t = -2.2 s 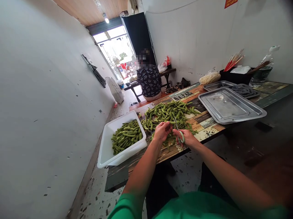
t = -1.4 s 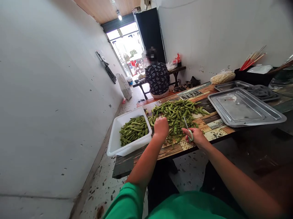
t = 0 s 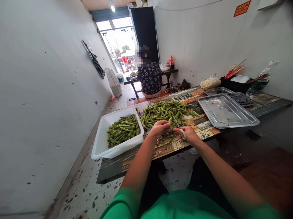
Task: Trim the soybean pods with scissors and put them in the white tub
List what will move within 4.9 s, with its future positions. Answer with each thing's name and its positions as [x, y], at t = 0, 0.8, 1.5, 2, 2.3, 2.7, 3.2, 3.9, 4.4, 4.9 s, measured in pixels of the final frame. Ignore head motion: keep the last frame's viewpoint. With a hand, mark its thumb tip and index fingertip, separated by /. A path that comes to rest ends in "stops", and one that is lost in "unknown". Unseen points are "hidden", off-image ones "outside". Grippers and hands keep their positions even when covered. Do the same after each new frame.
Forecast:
green soybean pod: hidden hidden hidden hidden [166, 117] [172, 123] [173, 124] [170, 120] [172, 121] hidden
left hand: [172, 124]/[169, 124] [171, 120]/[166, 122] [161, 117]/[158, 118] [163, 120]/[164, 118] [166, 118]/[167, 117] [173, 122]/[172, 127] [174, 123]/[172, 129] [168, 117]/[166, 119] [170, 119]/[166, 121] unknown

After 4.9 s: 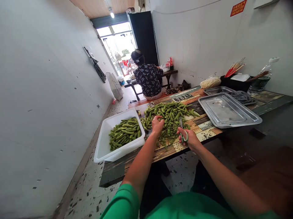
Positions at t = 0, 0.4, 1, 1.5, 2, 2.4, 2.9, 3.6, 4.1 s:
green soybean pod: hidden [166, 119] [172, 125] [171, 123] [172, 124] hidden hidden hidden hidden
green soybean pod: hidden hidden hidden hidden hidden hidden hidden [162, 121] [171, 125]
right hand: [178, 128]/[178, 134] [176, 129]/[177, 135] [172, 132]/[178, 138] [172, 131]/[175, 137] [172, 129]/[176, 136] [174, 130]/[177, 136] [175, 130]/[177, 136] [173, 132]/[176, 136] [170, 133]/[175, 138]

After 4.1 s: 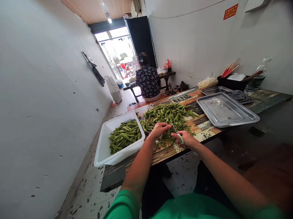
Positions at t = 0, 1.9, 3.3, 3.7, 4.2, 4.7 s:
left hand: [172, 126]/[170, 130] [166, 121]/[163, 124] [172, 126]/[169, 127] [168, 121]/[165, 124] [168, 121]/[164, 124] [163, 121]/[163, 122]
right hand: [170, 135]/[175, 139] [172, 132]/[175, 137] [170, 133]/[177, 138] [171, 133]/[175, 138] [170, 131]/[174, 137] [174, 130]/[177, 136]

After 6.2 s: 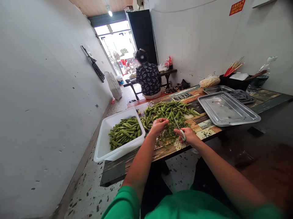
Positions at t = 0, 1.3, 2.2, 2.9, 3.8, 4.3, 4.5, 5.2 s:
green soybean pod: hidden hidden [164, 124] [170, 124] hidden hidden hidden hidden
left hand: [171, 121]/[168, 122] [166, 121]/[165, 121] [164, 127]/[164, 124] [173, 122]/[169, 124] unknown

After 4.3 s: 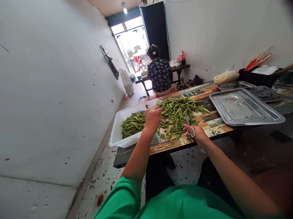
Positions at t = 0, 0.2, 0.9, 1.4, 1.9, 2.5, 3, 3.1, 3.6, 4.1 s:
scissors with pale green handles: [190, 127] [190, 127] [185, 127] [186, 128] [185, 126] [187, 126] [187, 128] stops
green soybean pod: hidden hidden hidden hidden hidden hidden [169, 117] [173, 119] [177, 121] [175, 118]
left hand: [160, 115]/[162, 113] [166, 122]/[169, 122] [179, 118]/[178, 121] [179, 118]/[178, 119] [178, 118]/[175, 118] [170, 115]/[169, 117] [170, 120]/[170, 120] [173, 119]/[173, 119] [180, 120]/[176, 122] [177, 116]/[175, 117]
right hand: [184, 124]/[185, 130] [183, 125]/[185, 130] [177, 128]/[183, 133] [178, 127]/[184, 132] [177, 124]/[180, 130] [181, 124]/[184, 130] [179, 126]/[182, 132] [177, 128]/[182, 133] [176, 130]/[182, 133] [178, 127]/[183, 132]

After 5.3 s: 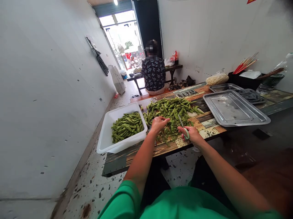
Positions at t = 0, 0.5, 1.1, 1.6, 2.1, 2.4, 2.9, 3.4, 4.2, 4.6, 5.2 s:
green soybean pod: hidden [169, 115] [173, 117] [174, 119] [174, 123] [175, 123] hidden hidden hidden hidden hidden
left hand: [170, 121]/[167, 122] [166, 113]/[166, 117] [169, 113]/[167, 117] [173, 114]/[170, 119] [178, 118]/[176, 124] [179, 120]/[177, 126] [131, 109]/[128, 106] [161, 127]/[162, 127] [175, 124]/[174, 125] [171, 119]/[168, 120] [171, 121]/[168, 121]

